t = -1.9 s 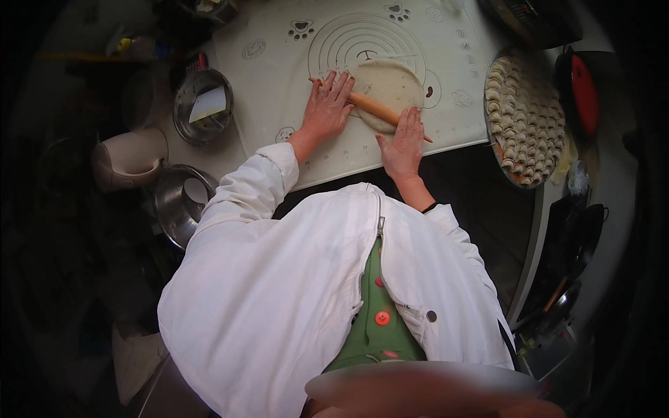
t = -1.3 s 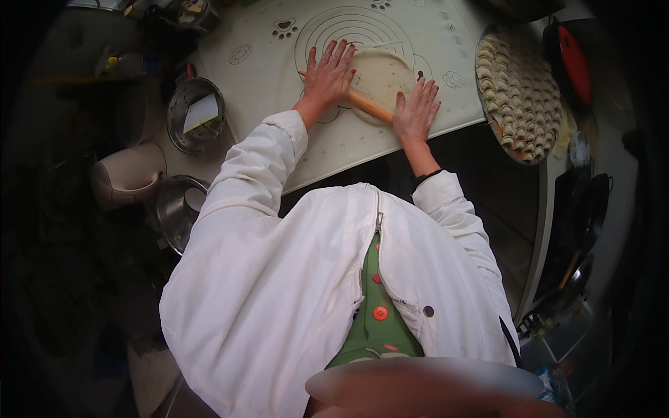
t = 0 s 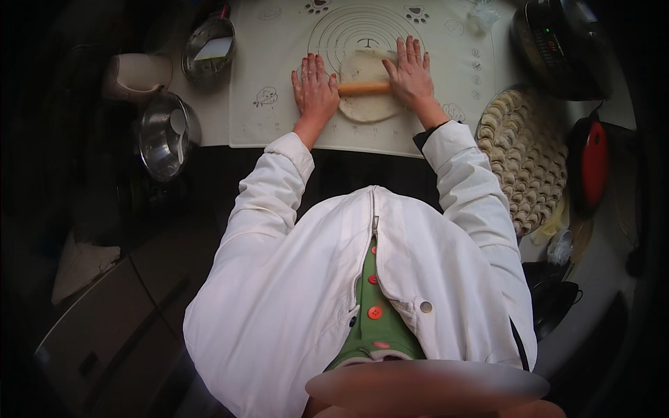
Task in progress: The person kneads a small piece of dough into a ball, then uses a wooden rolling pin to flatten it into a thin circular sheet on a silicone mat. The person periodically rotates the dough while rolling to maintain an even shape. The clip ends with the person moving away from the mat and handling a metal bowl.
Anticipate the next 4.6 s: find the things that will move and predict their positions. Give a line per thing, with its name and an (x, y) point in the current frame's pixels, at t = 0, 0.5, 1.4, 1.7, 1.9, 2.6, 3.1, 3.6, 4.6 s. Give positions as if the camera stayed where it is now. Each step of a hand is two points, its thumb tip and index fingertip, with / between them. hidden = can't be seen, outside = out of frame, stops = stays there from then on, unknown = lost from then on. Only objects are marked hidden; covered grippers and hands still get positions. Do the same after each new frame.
wooden rolling pin: (365, 89) (371, 117) (392, 86) (397, 69) (393, 80) (402, 52) (370, 97) (351, 74) (361, 85)
left hand: (334, 80)/(319, 58) (342, 138)/(336, 113) (370, 79)/(360, 48) (379, 45)/(368, 19) (371, 76)/(371, 48) (376, 19)/(364, 2) (358, 138)/(342, 107) (329, 88)/(298, 72) (343, 109)/(340, 92)
right hand: (386, 62)/(402, 39) (398, 118)/(402, 92) (411, 68)/(436, 53) (423, 48)/(444, 39) (411, 82)/(430, 65) (413, 61)/(416, 44) (375, 89)/(366, 57) (336, 40)/(334, 20) (384, 86)/(384, 58)

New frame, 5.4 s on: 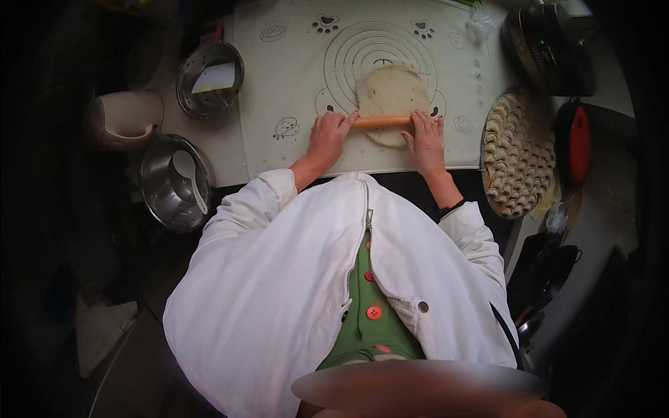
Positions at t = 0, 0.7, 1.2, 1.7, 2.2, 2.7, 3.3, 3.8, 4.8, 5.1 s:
wooden rolling pin: (379, 122) (389, 109) (367, 117) (371, 121) (406, 127) (413, 126) (427, 123) (409, 146) (423, 103) (428, 96)
left hand: (340, 131)/(357, 113) (411, 76)/(423, 60) (369, 82)/(383, 65) (361, 90)/(377, 72) (430, 104)/(444, 86) (411, 111)/(431, 99) (442, 105)/(456, 95) (404, 132)/(424, 115) (400, 80)/(404, 54) (414, 67)/(410, 40)
right hand: (404, 136)/(411, 112) (410, 121)/(441, 123) (361, 135)/(395, 124) (375, 155)/(385, 135) (407, 151)/(421, 140) (403, 155)/(426, 148) (421, 145)/(435, 138) (392, 165)/(407, 163) (438, 113)/(454, 108) (441, 96)/(457, 93)

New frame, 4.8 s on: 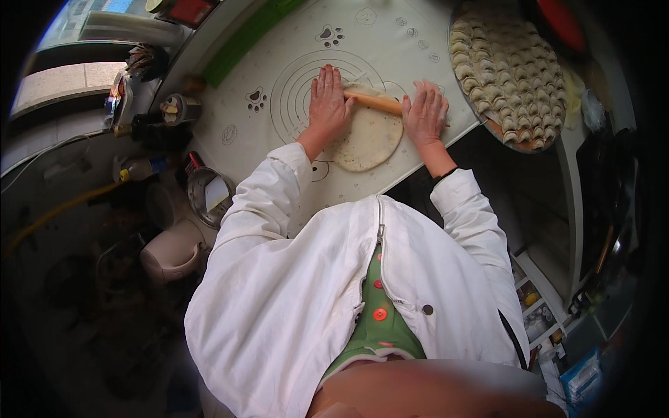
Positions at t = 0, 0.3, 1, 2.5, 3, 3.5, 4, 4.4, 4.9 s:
wooden rolling pin: (380, 103) (384, 90) (394, 46) (387, 56) (387, 56) (387, 56) (358, 64) (335, 157) (311, 127)
flat round dough sheet: (364, 129) (364, 129) (364, 129) (398, 154) (317, 111) (351, 140) stops
left hand: (351, 95)/(336, 69) (355, 72)/(333, 51) (310, 141)/(300, 127) (375, 183)/(376, 171) (309, 150)/(313, 140) (354, 180)/(345, 159) (313, 171)/(287, 160) (335, 168)/(307, 159) (297, 125)/(265, 128)
right hand: (405, 98)/(415, 83) (398, 78)/(410, 64) (411, 62)/(416, 51) (420, 129)/(410, 125) (369, 97)/(349, 96) (411, 85)/(394, 70) (395, 67)/(384, 52) (365, 120)/(345, 102) (328, 82)/(322, 50)

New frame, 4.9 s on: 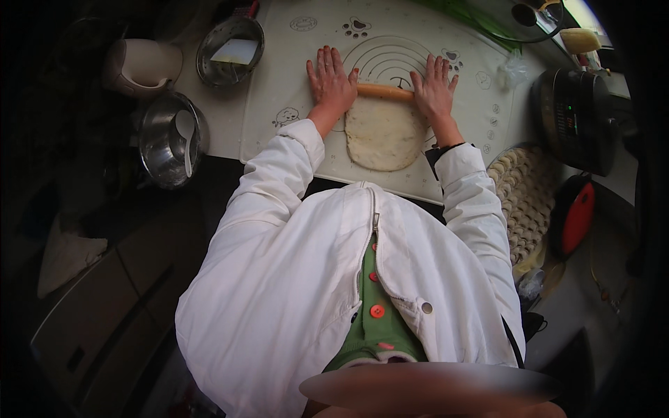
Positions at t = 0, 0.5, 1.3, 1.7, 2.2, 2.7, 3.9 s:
wooden rolling pin: (386, 92) (380, 89) (394, 85) (393, 94) (411, 82) (425, 118) (436, 159)
left hand: (356, 75)/(333, 50) (348, 75)/(325, 52) (382, 64)/(376, 38) (376, 80)/(378, 53) (390, 48)/(387, 28) (403, 87)/(410, 64) (415, 145)/(436, 126)
right hand: (410, 77)/(433, 58) (397, 70)/(420, 49) (409, 82)/(433, 66) (407, 102)/(429, 84) (417, 105)/(425, 93) (426, 136)/(443, 124) (408, 173)/(425, 163)

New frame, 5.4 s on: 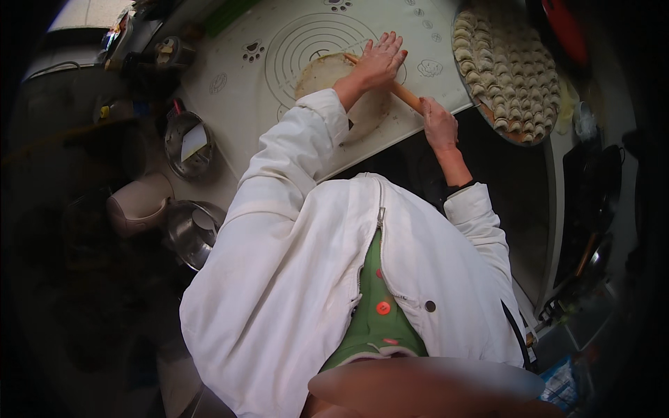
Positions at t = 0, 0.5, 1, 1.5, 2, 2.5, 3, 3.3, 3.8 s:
wooden rolling pin: (400, 92) (360, 97) (365, 126) (372, 137) (351, 121) (358, 142) (356, 92) (346, 85) (382, 110)
left hand: (403, 56)/(397, 37) (313, 87)/(301, 68) (335, 149)/(318, 128) (334, 153)/(319, 133) (320, 110)/(300, 92) (328, 153)/(313, 132) (326, 112)/(304, 97) (315, 98)/(290, 87) (381, 146)/(361, 125)
right hand: (420, 101)/(420, 100) (373, 64)/(384, 43) (379, 114)/(377, 84) (395, 126)/(387, 117) (371, 105)/(378, 74) (385, 142)/(374, 124) (380, 79)/(365, 67) (338, 52)/(335, 27) (397, 93)/(385, 71)

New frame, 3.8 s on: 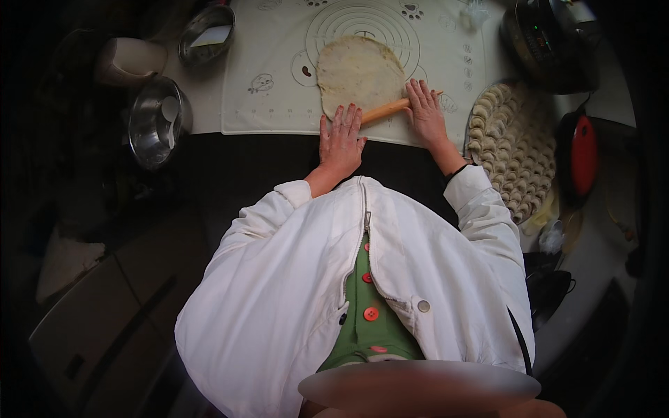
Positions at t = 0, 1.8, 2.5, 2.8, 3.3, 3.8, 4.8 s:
wooden rolling pin: (384, 111) (337, 78) (312, 76) (340, 95) (336, 110) (312, 103) (380, 88)
left hand: (363, 139)/(358, 110) (332, 107)/(320, 102) (311, 98)/(297, 97) (339, 120)/(327, 118) (340, 139)/(321, 134) (312, 138)/(303, 137) (387, 62)/(405, 53)
right hand: (406, 107)/(408, 84) (340, 50)/(332, 36) (287, 49)/(286, 28) (335, 61)/(322, 45) (306, 79)/(292, 54) (284, 67)/(275, 59) (387, 109)/(423, 113)

